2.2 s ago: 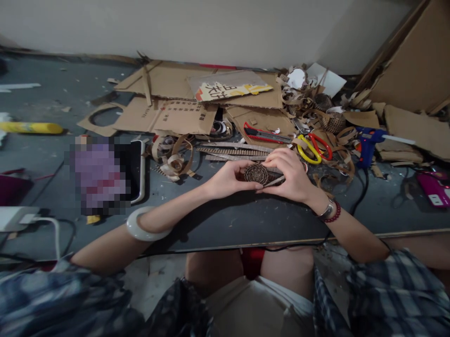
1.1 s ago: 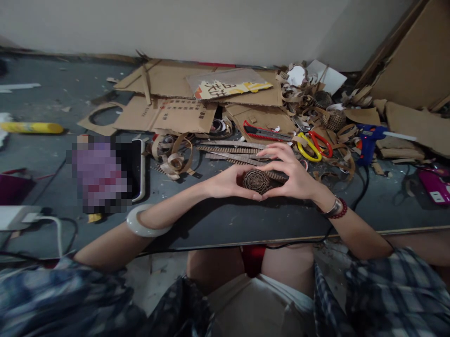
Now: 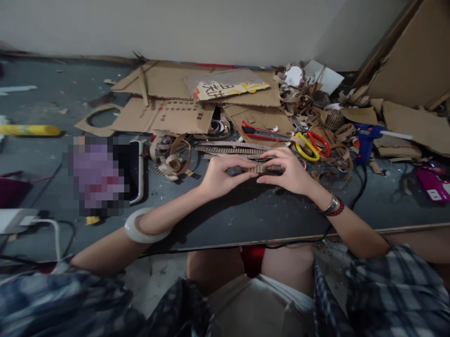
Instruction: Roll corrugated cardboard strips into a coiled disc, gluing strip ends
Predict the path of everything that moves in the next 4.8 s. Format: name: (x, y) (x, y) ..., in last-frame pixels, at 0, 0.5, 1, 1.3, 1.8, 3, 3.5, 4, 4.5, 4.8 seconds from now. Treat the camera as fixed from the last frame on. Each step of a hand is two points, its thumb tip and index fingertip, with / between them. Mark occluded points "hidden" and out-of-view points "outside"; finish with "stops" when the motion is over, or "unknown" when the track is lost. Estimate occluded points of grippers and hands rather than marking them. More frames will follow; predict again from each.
corrugated cardboard strip: hidden hidden hidden hidden hidden (271, 155) (274, 165) (280, 166) (295, 154) (302, 148)
right hand: (258, 180)/(261, 171) (266, 170)/(267, 165) (270, 165)/(270, 165) (302, 138)/(289, 137) (275, 157)/(265, 156) (285, 150)/(269, 147) (291, 145)/(278, 147) (315, 132)/(320, 133) (319, 129)/(321, 138) (330, 125)/(329, 136)

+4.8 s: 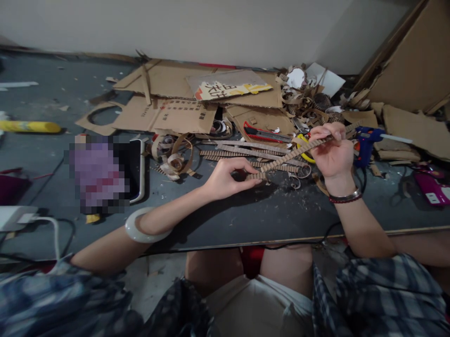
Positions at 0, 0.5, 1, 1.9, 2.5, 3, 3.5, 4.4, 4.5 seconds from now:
corrugated cardboard strip: (304, 150) (317, 156) (306, 139) (309, 146) (298, 146) (293, 149) (294, 157) stops
blue hot glue gun: (367, 140) (367, 140) (367, 140) (367, 140) (367, 140) (367, 140) (368, 139) (367, 107) (361, 111)
right hand: (332, 128)/(331, 139) (334, 122)/(323, 137) (287, 145)/(288, 156) (285, 155)/(293, 154) (280, 155)/(290, 158) (278, 154)/(297, 163) (357, 152)/(373, 156) (369, 122)/(364, 120) unknown

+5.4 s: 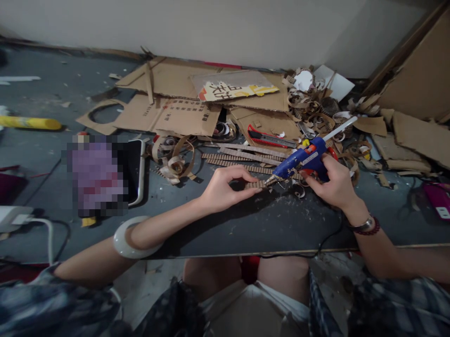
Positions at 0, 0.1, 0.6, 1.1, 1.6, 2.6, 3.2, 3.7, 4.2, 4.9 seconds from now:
corrugated cardboard strip: (274, 179) (273, 179) (300, 164) (300, 165) (299, 165) (308, 162) (312, 167) (310, 170) stops
blue hot glue gun: (307, 159) (307, 159) (387, 148) (404, 145) (378, 145) (376, 149) stops
right hand: (303, 174)/(308, 158) (303, 173)/(309, 157) (353, 160)/(375, 160) (386, 160)/(403, 156) (368, 158)/(382, 157) (274, 184)/(269, 180) (281, 176)/(267, 162) (280, 187)/(268, 184) (280, 189)/(266, 185) (280, 190)/(267, 187)

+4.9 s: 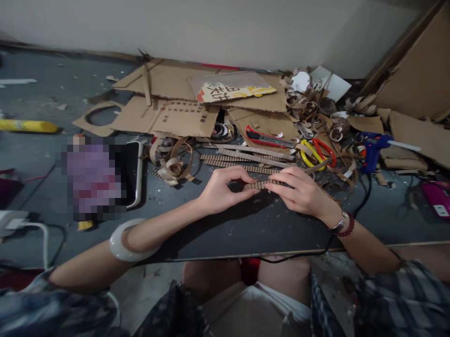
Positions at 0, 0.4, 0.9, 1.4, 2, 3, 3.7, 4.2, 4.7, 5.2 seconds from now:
coiled corrugated cardboard disc: (255, 186) (253, 185) (253, 186) (254, 185) (254, 185) (254, 182) (256, 188) (259, 199) stops
corrugated cardboard strip: (311, 170) (311, 168) (309, 172) (308, 172) (309, 173) (313, 171) (312, 170) (312, 171) (313, 172) (314, 179)
left hand: (259, 190)/(254, 186) (259, 190)/(254, 186) (259, 190)/(254, 186) (259, 189)/(254, 185) (259, 188)/(253, 185) (257, 188)/(256, 178) (260, 193)/(258, 178) (262, 200)/(261, 182) unknown
right hand: (280, 189)/(266, 187) (282, 186)/(268, 182) (278, 189)/(264, 186) (276, 190)/(263, 186) (275, 191)/(261, 186) (274, 185)/(263, 181) (273, 189)/(266, 183) stops

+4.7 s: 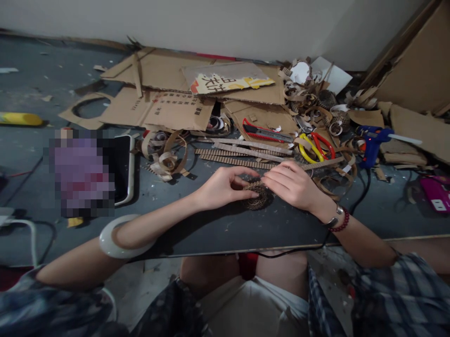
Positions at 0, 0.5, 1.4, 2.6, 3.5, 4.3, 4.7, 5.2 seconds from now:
coiled corrugated cardboard disc: (256, 196) (255, 195) (256, 193) (258, 192) (259, 185) (261, 170) (258, 173) (261, 177)
corrugated cardboard strip: (311, 167) (313, 174) (320, 175) (315, 179) (321, 172) (329, 159) (330, 169) (325, 169)
right hand: (269, 184)/(263, 183) (267, 184)/(264, 184) (267, 187)/(263, 177) (268, 184)/(267, 186) (270, 189)/(281, 189) (270, 187)/(277, 185) (267, 189)/(271, 179) (270, 190)/(266, 167)

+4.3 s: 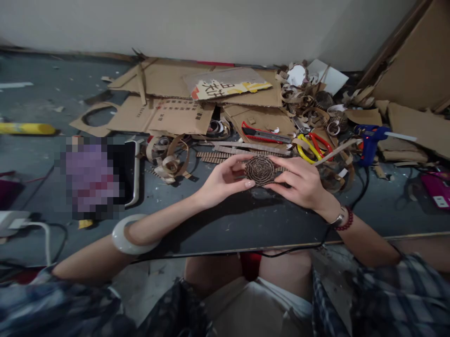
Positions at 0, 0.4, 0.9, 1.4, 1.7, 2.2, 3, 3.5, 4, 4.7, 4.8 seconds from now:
coiled corrugated cardboard disc: (259, 170) (257, 174) (260, 177) (257, 179) (260, 183) (257, 176) (258, 174) (261, 178) (257, 182) (256, 173) (255, 171)
corrugated cardboard strip: (325, 158) (327, 168) (322, 168) (314, 166) (314, 164) (313, 165) (318, 171) (280, 187) (276, 189) (275, 183) (273, 183)
left hand: (257, 186)/(255, 158) (259, 186)/(258, 177) (260, 191)/(260, 180) (259, 192)/(259, 184) (258, 195)/(261, 182) (259, 193)/(258, 185) (258, 189)/(260, 176) (261, 195)/(261, 178) (259, 198)/(261, 186) (260, 188)/(259, 174) (259, 186)/(257, 175)
right hand: (269, 187)/(276, 185) (266, 188)/(270, 179) (269, 189)/(265, 167) (270, 188)/(262, 163) (268, 192)/(263, 169) (269, 189)/(263, 163) (265, 189)/(266, 162) (261, 194)/(269, 168) (267, 196)/(261, 167) (262, 189)/(266, 165) (265, 186)/(266, 160)

